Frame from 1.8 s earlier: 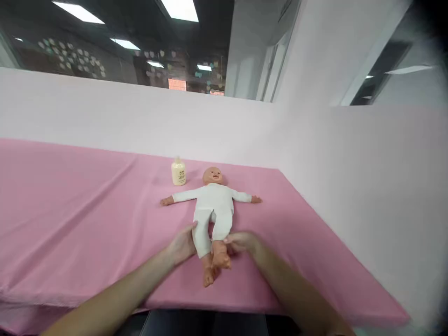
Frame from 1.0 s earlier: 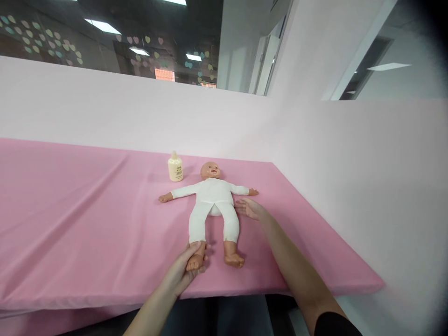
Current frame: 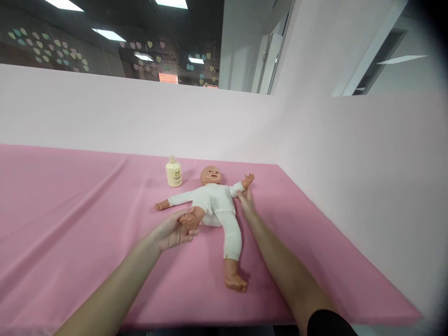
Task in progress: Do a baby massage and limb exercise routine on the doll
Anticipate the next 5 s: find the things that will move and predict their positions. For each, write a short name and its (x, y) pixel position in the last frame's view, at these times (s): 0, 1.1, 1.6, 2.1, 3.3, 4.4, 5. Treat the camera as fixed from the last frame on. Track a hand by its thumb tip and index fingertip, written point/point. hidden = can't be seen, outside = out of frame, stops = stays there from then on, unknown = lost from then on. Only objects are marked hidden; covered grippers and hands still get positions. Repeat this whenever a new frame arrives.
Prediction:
left hand: (196, 210)/(197, 217) (192, 211)/(201, 220) (195, 201)/(202, 211) (199, 218)/(206, 228) unknown
right hand: (237, 190)/(241, 184) (247, 191)/(246, 188) (224, 201)/(223, 192) (227, 199)/(227, 189) (242, 189)/(246, 184) (234, 192)/(237, 186) (239, 189)/(242, 186)

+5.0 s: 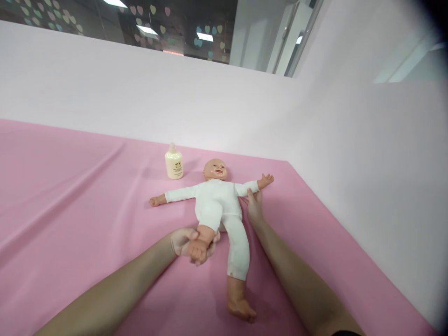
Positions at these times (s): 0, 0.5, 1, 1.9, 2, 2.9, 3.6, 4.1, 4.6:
left hand: (195, 236)/(213, 242) (201, 204)/(209, 210) unknown
right hand: (249, 189)/(252, 185) (230, 202)/(230, 193) (253, 188)/(262, 181) (230, 203)/(227, 195) (230, 203)/(226, 196) (230, 203)/(221, 197) stops

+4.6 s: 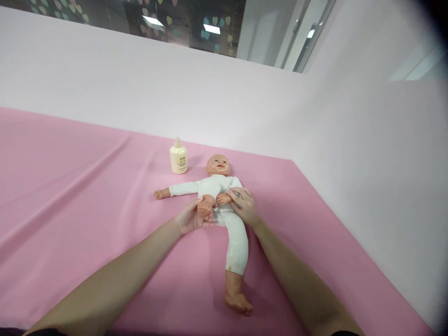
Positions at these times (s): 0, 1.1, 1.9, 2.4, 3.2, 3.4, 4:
left hand: (205, 196)/(215, 208) (189, 238)/(205, 243) (204, 203)/(214, 215) (189, 268)/(200, 261) (202, 195)/(211, 208) stops
right hand: (232, 200)/(225, 193) (260, 187)/(267, 179) (236, 196)/(238, 185) (265, 189)/(267, 184) (233, 201)/(226, 191) (233, 201)/(226, 192) (233, 201)/(224, 195)

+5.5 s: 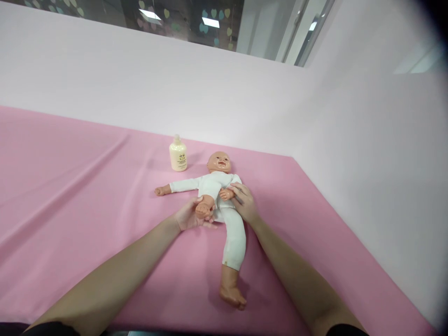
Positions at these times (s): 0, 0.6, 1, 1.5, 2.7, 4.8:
right hand: (232, 195)/(227, 188) (248, 185)/(254, 173) (264, 187)/(267, 179) (263, 185)/(269, 183) unknown

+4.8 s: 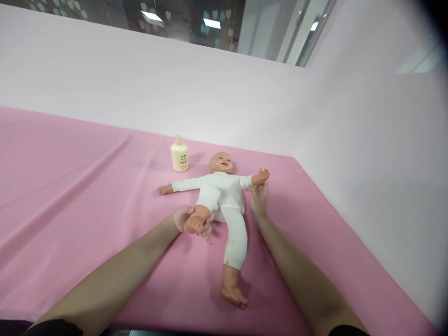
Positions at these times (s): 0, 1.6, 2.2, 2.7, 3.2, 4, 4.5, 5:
left hand: (193, 210)/(206, 223) (190, 206)/(203, 218) (203, 201)/(215, 212) (194, 252)/(208, 252) (201, 206)/(211, 219) (201, 207)/(211, 218) unknown
right hand: (247, 186)/(256, 174) (260, 184)/(271, 174) (234, 196)/(233, 185) (265, 185)/(267, 181) (251, 184)/(259, 174) (245, 188)/(251, 176) (266, 187)/(266, 184) (254, 185)/(263, 174)

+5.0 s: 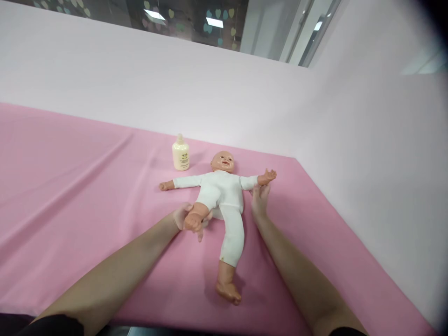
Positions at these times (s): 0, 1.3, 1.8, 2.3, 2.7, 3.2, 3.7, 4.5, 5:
left hand: (192, 208)/(203, 220) (204, 235)/(214, 236) unknown
right hand: (254, 185)/(264, 174) (265, 186)/(267, 181) (263, 185)/(266, 181) (241, 189)/(246, 177) (235, 192)/(237, 182) (265, 186)/(266, 182) (250, 185)/(259, 174) (235, 193)/(237, 183) (263, 186)/(264, 180)

